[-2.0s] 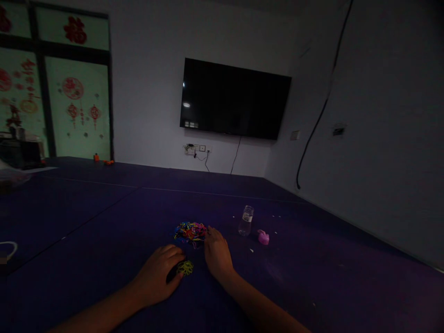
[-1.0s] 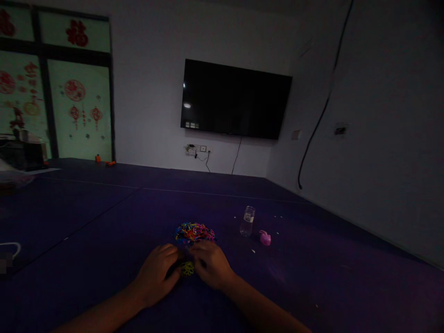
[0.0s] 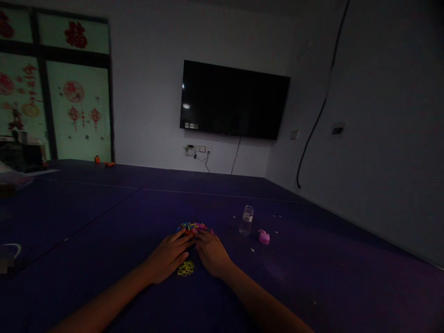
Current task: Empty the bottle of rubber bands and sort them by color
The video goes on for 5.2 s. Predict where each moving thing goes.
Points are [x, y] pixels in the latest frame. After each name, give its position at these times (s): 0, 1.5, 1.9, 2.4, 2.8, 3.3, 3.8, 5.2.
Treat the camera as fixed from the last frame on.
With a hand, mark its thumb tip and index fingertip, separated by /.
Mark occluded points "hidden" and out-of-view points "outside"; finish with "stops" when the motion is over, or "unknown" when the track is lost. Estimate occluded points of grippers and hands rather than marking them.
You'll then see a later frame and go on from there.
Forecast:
left hand: [188, 255]/[196, 243] [186, 254]/[192, 241] [186, 253]/[191, 241] [185, 255]/[191, 241] [185, 253]/[190, 239] [185, 252]/[191, 237] [183, 251]/[181, 261] [190, 255]/[194, 240]
right hand: [198, 247]/[191, 242] [195, 250]/[189, 242] [197, 248]/[192, 241] [196, 248]/[191, 241] [198, 246]/[191, 238] [197, 247]/[191, 237] [193, 252]/[194, 265] [196, 249]/[190, 243]

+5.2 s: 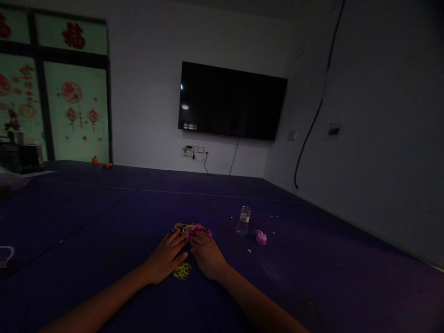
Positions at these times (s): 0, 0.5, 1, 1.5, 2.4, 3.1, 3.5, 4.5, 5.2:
yellow rubber band: hidden hidden hidden hidden hidden hidden [186, 251] [182, 264] hidden
left hand: [186, 256]/[190, 242] [187, 256]/[191, 242] [186, 256]/[188, 244] [183, 251]/[187, 250] [180, 252]/[190, 245] [180, 254]/[190, 242] [176, 245]/[179, 237] [164, 242]/[167, 236] [166, 239]/[174, 233]
right hand: [193, 251]/[187, 245] [198, 243]/[191, 240] [198, 245]/[191, 250] [197, 245]/[191, 249] [196, 248]/[189, 245] [194, 248]/[187, 245] [190, 256]/[185, 261] [184, 269]/[184, 270] [189, 257]/[179, 252]

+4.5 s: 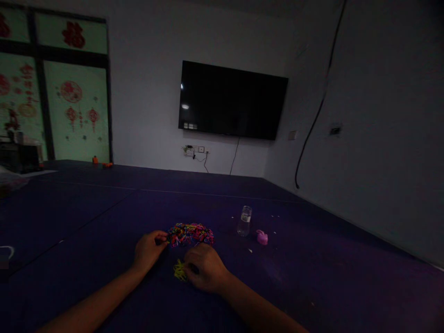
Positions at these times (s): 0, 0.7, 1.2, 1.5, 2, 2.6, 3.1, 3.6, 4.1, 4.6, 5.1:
left hand: [165, 242]/[167, 236] [166, 239]/[174, 233] [181, 254]/[191, 247] [181, 259]/[193, 250] [175, 246]/[184, 243] [171, 249]/[180, 244] [175, 250]/[182, 244] [171, 253]/[185, 244] [173, 252]/[185, 243] [173, 250]/[185, 243] [171, 249]/[182, 243]
right hand: [185, 270]/[185, 271] [189, 257]/[179, 252] [196, 254]/[189, 256] [207, 240]/[201, 237] [210, 239]/[206, 240] [208, 241]/[203, 240] [209, 239]/[203, 237] [208, 239]/[202, 233] [207, 241]/[202, 234] [211, 229]/[203, 229] [203, 235]/[195, 236]

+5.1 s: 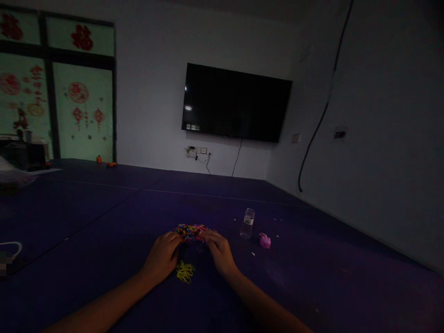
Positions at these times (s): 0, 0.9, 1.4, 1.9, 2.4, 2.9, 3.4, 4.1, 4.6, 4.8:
left hand: [174, 249]/[184, 244] [175, 248]/[187, 245] [176, 248]/[186, 245] [176, 249]/[186, 246] [185, 253]/[196, 244] [188, 258]/[191, 260] unknown
right hand: [206, 237]/[198, 238] [205, 242]/[199, 235] [204, 243]/[198, 241] [206, 241]/[199, 234] [202, 247]/[192, 238] [209, 242]/[203, 244] [205, 243]/[200, 244] [200, 248]/[191, 240] [192, 259]/[182, 257] [195, 248]/[186, 242]

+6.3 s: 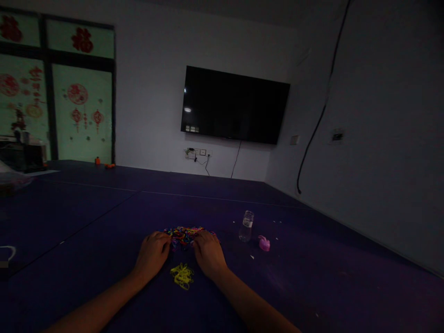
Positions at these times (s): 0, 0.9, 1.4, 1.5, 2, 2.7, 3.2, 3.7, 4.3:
yellow rubber band: hidden hidden hidden hidden hidden hidden [182, 236] [179, 230] [180, 248]
left hand: [168, 242]/[173, 243] [176, 250]/[187, 246] [174, 248]/[185, 243] [175, 250]/[186, 241] [180, 254]/[186, 241] [180, 253]/[185, 243] [179, 251]/[186, 243] [175, 238]/[181, 235] [178, 241]/[183, 239]
right hand: [195, 244]/[191, 243] [189, 253]/[181, 241] [197, 242]/[193, 238] [197, 242]/[193, 234] [188, 251]/[184, 244] [189, 252]/[184, 244] [194, 247]/[187, 238] [196, 243]/[188, 234] [195, 251]/[186, 258]

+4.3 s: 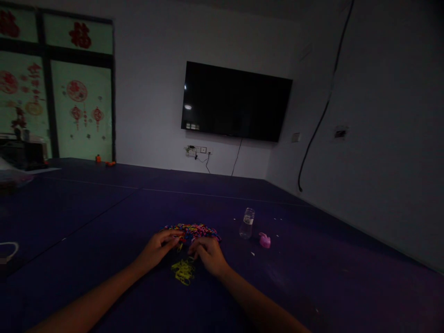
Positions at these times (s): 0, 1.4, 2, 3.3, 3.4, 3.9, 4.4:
left hand: [179, 238]/[184, 236] [175, 242]/[180, 248] [162, 239]/[170, 231] [175, 239]/[179, 234] [177, 241]/[181, 237] [176, 244]/[180, 244] [174, 245]/[178, 244]
right hand: [196, 248]/[187, 255] [186, 251]/[181, 242] [188, 248]/[184, 237] [185, 255]/[179, 246] [184, 257]/[177, 248] [184, 258]/[176, 247] [188, 249]/[183, 241]

